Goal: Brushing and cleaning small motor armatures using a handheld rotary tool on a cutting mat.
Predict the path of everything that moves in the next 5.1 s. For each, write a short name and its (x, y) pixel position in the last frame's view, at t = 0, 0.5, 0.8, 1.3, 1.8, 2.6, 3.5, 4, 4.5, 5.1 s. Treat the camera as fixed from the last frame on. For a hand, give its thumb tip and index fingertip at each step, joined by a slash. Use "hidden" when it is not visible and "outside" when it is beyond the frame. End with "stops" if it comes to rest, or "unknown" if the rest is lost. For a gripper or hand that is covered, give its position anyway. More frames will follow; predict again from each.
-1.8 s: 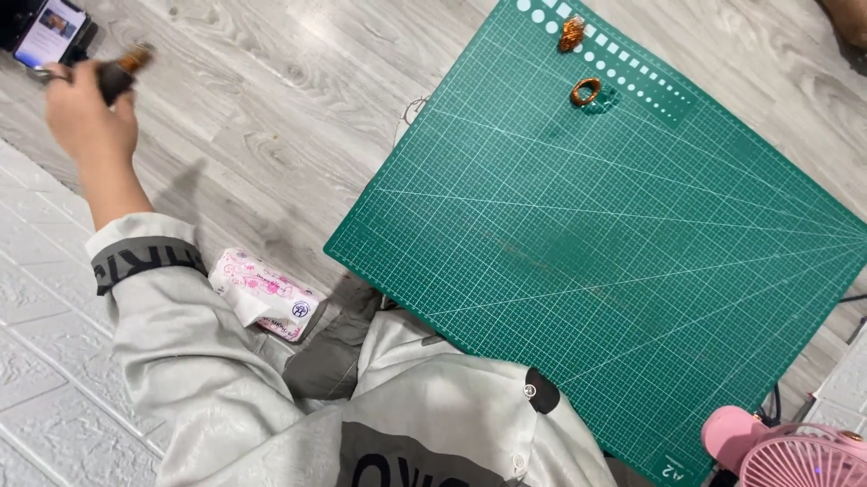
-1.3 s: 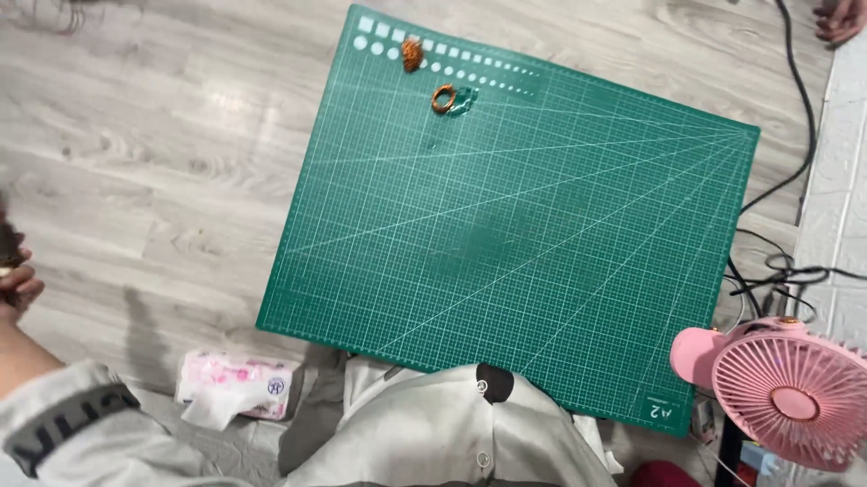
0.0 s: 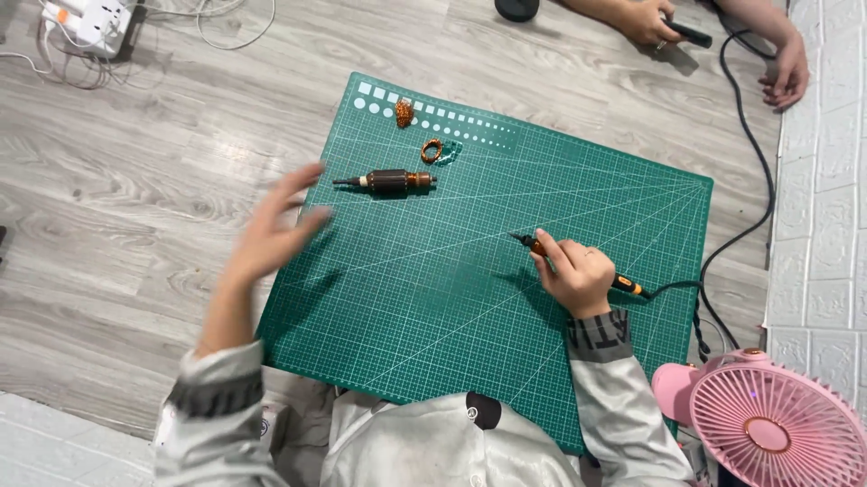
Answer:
corded black and orange pen tool wrapped in copper wire: (577, 265) (574, 267) (575, 277) (578, 274) (577, 276) (562, 278) (560, 273) (560, 278) (555, 271) (568, 283)
left hand: (334, 213)/(323, 168) (20, 397)/(14, 351) (511, 324)/(526, 310) (479, 231)/(474, 230) (505, 245)/(504, 236) (527, 278)/(534, 260) (528, 271)/(533, 256) (533, 283)/(537, 263) (527, 271)/(532, 253) (526, 303)/(537, 278)
right hand: (534, 252)/(539, 230) (533, 245)/(537, 230) (530, 263)/(536, 239) (538, 262)/(545, 240) (537, 267)/(545, 244) (527, 274)/(536, 249) (523, 271)/(537, 253) (532, 281)/(539, 263) (525, 274)/(535, 256) (537, 295)/(552, 277)

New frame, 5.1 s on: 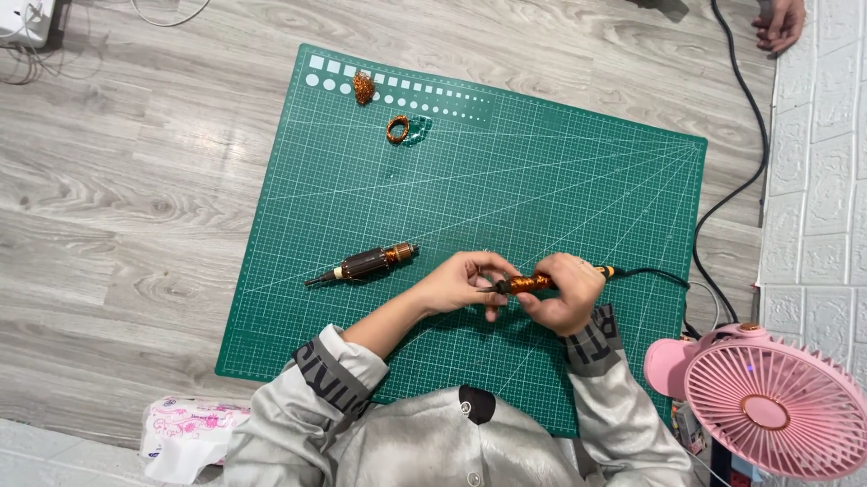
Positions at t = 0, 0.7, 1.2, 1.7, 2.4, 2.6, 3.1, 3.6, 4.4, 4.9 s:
corded black and orange pen tool wrapped in copper wire: (547, 280) (548, 295) (559, 272) (561, 277) (546, 300) (554, 287) (570, 275) (552, 293) (578, 264) (551, 292)
left hand: (504, 301)/(515, 273) (492, 278)/(486, 271) (529, 272)/(529, 272) (517, 275)/(511, 273) (499, 285)/(495, 282) (515, 276)/(513, 281) (516, 272)/(519, 266) (497, 269)/(497, 261) (527, 287)/(526, 281) (505, 267)/(501, 263)
right hand: (513, 299)/(531, 273) (497, 305)/(526, 297) (535, 269)/(538, 240) (533, 275)/(539, 250) (503, 308)/(507, 286) (514, 283)/(519, 263) (547, 270)/(553, 248) (528, 301)/(528, 278) (560, 258)/(563, 240) (527, 297)/(523, 276)

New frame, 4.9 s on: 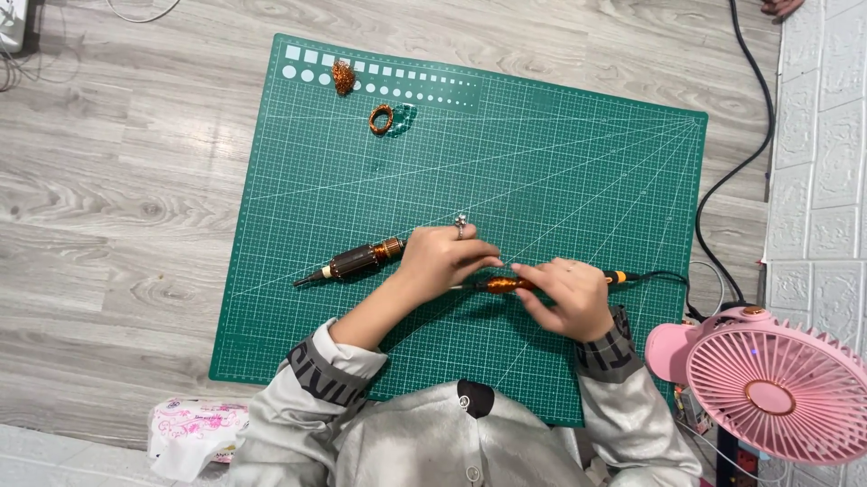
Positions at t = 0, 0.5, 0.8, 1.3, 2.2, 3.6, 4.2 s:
corded black and orange pen tool wrapped in copper wire: (542, 283) (547, 269) (560, 262) (555, 274) (605, 282) (662, 271) (663, 271)
left hand: (495, 259)/(491, 254) (512, 268)/(508, 267) (513, 270)/(514, 266) (505, 267)/(506, 261) (484, 278)/(480, 267) (231, 329)/(326, 282) (452, 258)/(473, 223)
right hand: (518, 289)/(514, 267) (513, 265)/(517, 246) (540, 260)/(544, 236) (516, 284)/(532, 255) (578, 284)/(586, 265) (661, 272)/(656, 257) (661, 276)/(657, 258)

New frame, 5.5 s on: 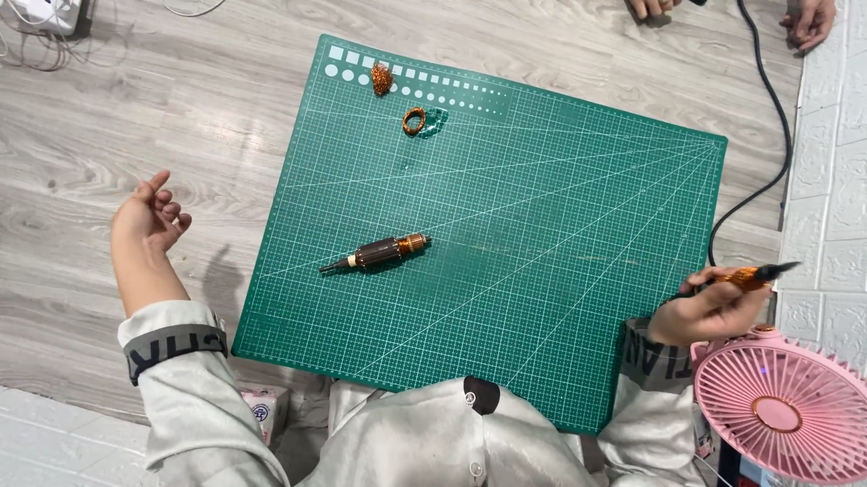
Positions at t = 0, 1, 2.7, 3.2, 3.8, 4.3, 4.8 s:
corded black and orange pen tool wrapped in copper wire: (725, 284) (628, 283) (608, 280) (611, 278) (612, 279) (613, 279) (618, 282)
left hand: (139, 178)/(162, 170) (156, 192)/(145, 188) unknown
right hand: (741, 289)/(729, 270) (604, 273)/(613, 265) (576, 280)/(591, 265) (579, 273)/(593, 263) (584, 270)/(597, 261) stops

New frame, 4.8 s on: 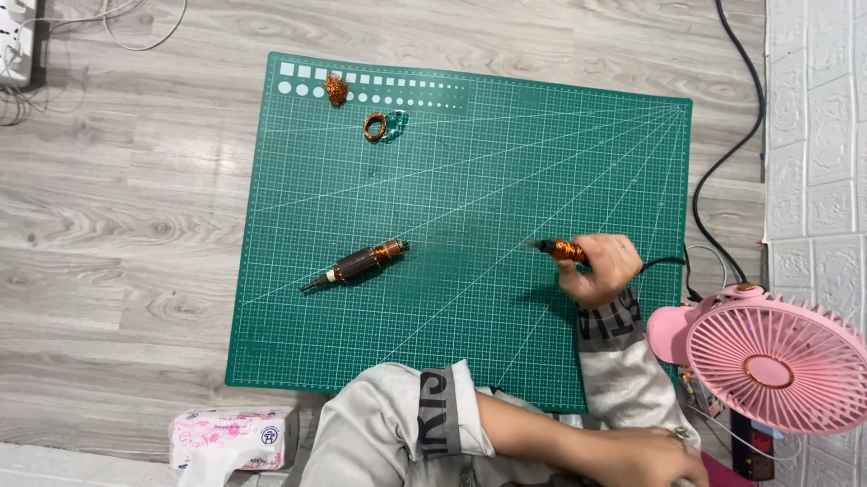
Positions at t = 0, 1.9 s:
corded black and orange pen tool wrapped in copper wire: (588, 256) (561, 249)
right hand: (558, 248)/(570, 236) (525, 253)/(545, 235)

